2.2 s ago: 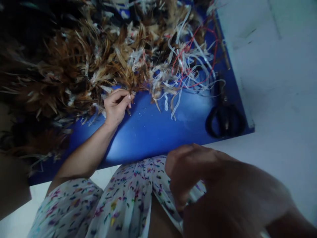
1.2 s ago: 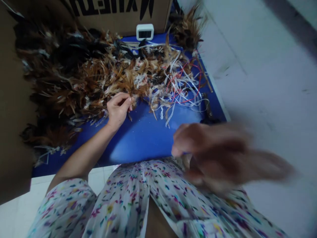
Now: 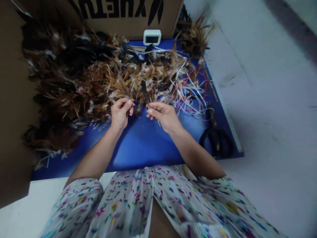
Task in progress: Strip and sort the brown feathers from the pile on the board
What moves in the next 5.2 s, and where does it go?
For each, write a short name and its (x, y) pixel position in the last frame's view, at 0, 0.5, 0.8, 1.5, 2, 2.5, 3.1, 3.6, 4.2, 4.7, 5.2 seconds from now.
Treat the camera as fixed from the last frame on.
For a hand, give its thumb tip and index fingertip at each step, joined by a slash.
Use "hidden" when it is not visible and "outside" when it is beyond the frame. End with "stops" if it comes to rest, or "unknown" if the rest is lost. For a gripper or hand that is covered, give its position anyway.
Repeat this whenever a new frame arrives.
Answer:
bunch of brown feathers: (127, 88) (125, 87) (126, 87) (129, 90) (137, 95) (137, 95) (128, 89) (144, 102) (149, 105) stops
dark feather: (144, 89) (155, 86) stops
small grey-brown downy feather: hidden hidden hidden (150, 111) (149, 110) (150, 110) (153, 112) (148, 119) stops
left hand: (133, 100)/(130, 104) (130, 100)/(128, 101) (132, 99)/(129, 101) (139, 105)/(136, 107) (145, 109)/(142, 110) (145, 110)/(143, 111) (136, 103)/(134, 106) (144, 112)/(141, 116) (148, 116)/(144, 119) (148, 115)/(145, 120) (147, 113)/(146, 115)
right hand: (146, 110)/(148, 105) (159, 105)/(159, 100) (146, 105)/(140, 104) (154, 106)/(150, 105) (151, 107)/(149, 109) (153, 106)/(150, 109) (154, 108)/(151, 106) (148, 110)/(149, 114) (149, 112)/(149, 114) (149, 112)/(153, 117) (150, 110)/(151, 113)

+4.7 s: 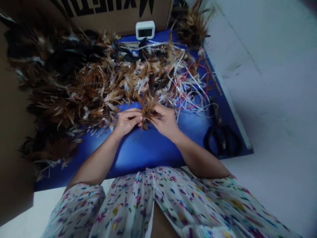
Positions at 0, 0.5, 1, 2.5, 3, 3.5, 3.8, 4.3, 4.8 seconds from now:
bunch of brown feathers: (147, 108) (147, 107) (147, 109) (134, 96) (124, 93) (127, 94) (129, 95) (136, 98) (141, 101)
small grey-brown downy feather: (145, 125) (145, 125) (145, 125) (145, 125) (144, 123) (143, 119) (146, 112) (151, 114) hidden
left hand: (146, 118)/(143, 123) (144, 116)/(144, 118) (143, 115)/(143, 115) (135, 107)/(132, 114) (133, 106)/(130, 111) unknown
right hand: (147, 114)/(151, 119) (147, 112)/(149, 116) (148, 113)/(147, 117) (157, 106)/(150, 104) (145, 120)/(147, 119) (145, 120)/(146, 122) (150, 116)/(150, 119) (152, 112)/(149, 107) (154, 104)/(155, 103)

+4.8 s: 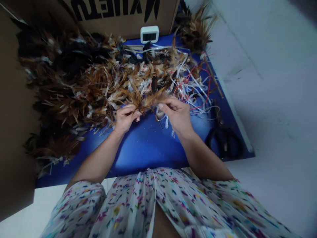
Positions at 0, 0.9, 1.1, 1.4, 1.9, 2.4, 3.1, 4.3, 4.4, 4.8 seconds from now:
bunch of brown feathers: (145, 101) (155, 112) (155, 112) (155, 112) (154, 112) (154, 112) (152, 107) (132, 90) stops
left hand: (142, 112)/(138, 119) (148, 119)/(148, 119) (148, 119)/(148, 119) (148, 118)/(148, 119) (149, 119)/(147, 119) (148, 117)/(147, 118) (146, 116)/(145, 119) (138, 106)/(135, 110) (137, 106)/(135, 109) (136, 105)/(135, 106)
right hand: (157, 105)/(158, 104) (153, 112)/(155, 106) (153, 113)/(153, 108) (153, 114)/(153, 110) (152, 115)/(153, 112) (152, 116)/(153, 113) (157, 111)/(155, 103) (144, 122)/(142, 123) (143, 123)/(142, 124) (149, 94)/(149, 92)

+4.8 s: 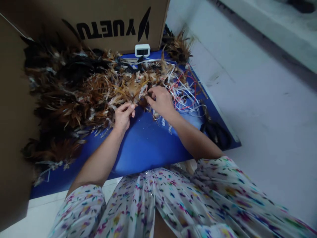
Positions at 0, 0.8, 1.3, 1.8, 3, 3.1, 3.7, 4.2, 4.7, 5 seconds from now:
bunch of brown feathers: (132, 91) (133, 90) (138, 96) (138, 98) (139, 96) (137, 94) (138, 95) stops
left hand: (136, 105)/(135, 108) (135, 104)/(134, 106) (143, 111)/(141, 113) (145, 112)/(143, 112) (144, 110)/(143, 111) (143, 109)/(141, 110) stops
right hand: (147, 97)/(146, 95) (163, 79)/(166, 83) (149, 108)/(152, 108) (149, 114)/(152, 114) (107, 133)/(102, 134) (122, 131)/(118, 133) (171, 100)/(173, 97) (182, 93)/(180, 94) (191, 89)/(186, 88) (191, 88)/(184, 88)

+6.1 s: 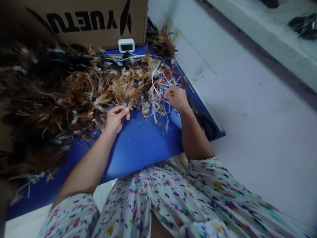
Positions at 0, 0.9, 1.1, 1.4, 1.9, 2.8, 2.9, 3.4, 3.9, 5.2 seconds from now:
tangle of red and white strings: (161, 91) (171, 93) (166, 95) (167, 96) (165, 94) (166, 94) (164, 96) stops
right hand: (168, 95)/(165, 96) (190, 74)/(194, 75) (174, 97)/(173, 90) (187, 99)/(179, 99) (173, 96)/(173, 95) (176, 84)/(179, 88) (172, 97)/(174, 96) (171, 97)/(171, 98) (178, 88)/(178, 88) (172, 85)/(177, 88)

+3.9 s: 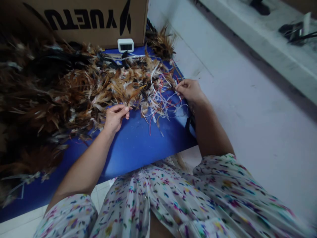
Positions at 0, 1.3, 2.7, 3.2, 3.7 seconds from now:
right hand: (176, 89)/(176, 89) (171, 86)/(175, 88) (181, 73)/(184, 78) (176, 82)/(177, 84) (172, 88)/(173, 87)

